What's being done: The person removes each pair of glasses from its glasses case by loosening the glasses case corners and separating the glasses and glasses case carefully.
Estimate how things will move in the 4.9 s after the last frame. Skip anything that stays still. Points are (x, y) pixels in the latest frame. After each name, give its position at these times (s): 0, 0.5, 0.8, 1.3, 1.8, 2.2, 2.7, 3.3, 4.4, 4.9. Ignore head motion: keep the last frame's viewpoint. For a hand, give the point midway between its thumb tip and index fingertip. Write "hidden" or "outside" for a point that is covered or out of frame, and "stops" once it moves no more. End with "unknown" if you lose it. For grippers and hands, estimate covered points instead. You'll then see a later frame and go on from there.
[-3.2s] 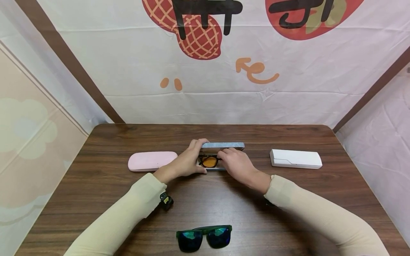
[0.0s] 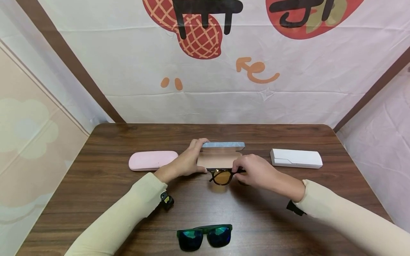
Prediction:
tortoiseshell sunglasses with amber lenses: (233, 176) (242, 185) (248, 193) (257, 204) (268, 214) (268, 220) (267, 224) (267, 225) stops
right hand: (227, 174) (236, 184) (242, 191) (251, 201) (261, 210) (262, 218) (262, 222) stops

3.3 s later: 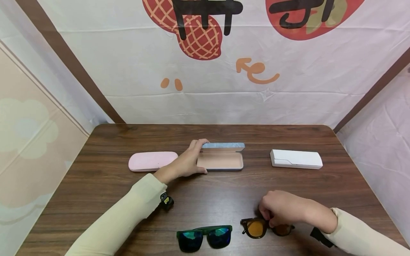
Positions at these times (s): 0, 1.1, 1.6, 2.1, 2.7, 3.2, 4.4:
right hand: (262, 224) (262, 225) (263, 226) (256, 220) (239, 201) (230, 199) (230, 171)

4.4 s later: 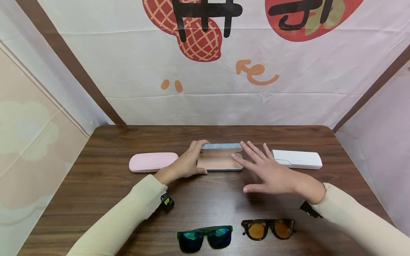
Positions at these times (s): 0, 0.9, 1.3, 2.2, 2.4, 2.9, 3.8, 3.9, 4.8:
right hand: (230, 172) (226, 149) (227, 139) (224, 141) (223, 142) (221, 145) (220, 147) stops

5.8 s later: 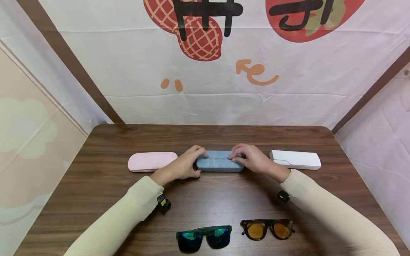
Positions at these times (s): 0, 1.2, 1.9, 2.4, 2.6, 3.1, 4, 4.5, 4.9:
left hand: (196, 164) (197, 164) (196, 164) (197, 162) (200, 162) (208, 153) (220, 151) (229, 148) (244, 151)
right hand: (222, 159) (222, 164) (221, 163) (220, 162) (220, 161) (219, 152) (233, 147) (246, 146) (258, 149)

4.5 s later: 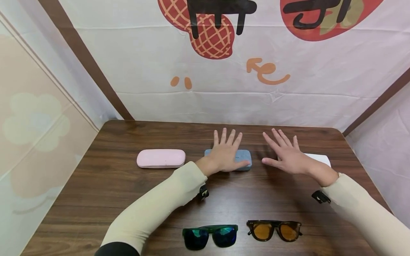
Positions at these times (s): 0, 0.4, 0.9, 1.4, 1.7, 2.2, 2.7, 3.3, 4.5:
white glasses case: (307, 161) (307, 161) (307, 161) (307, 161) (307, 161) (302, 162) (300, 161) (298, 162) (294, 171)
left hand: (238, 147) (252, 150) (266, 154) unknown
right hand: (254, 146) (266, 149) (278, 153) (289, 155) (296, 156) (300, 164) (303, 161) (303, 161) (296, 169)

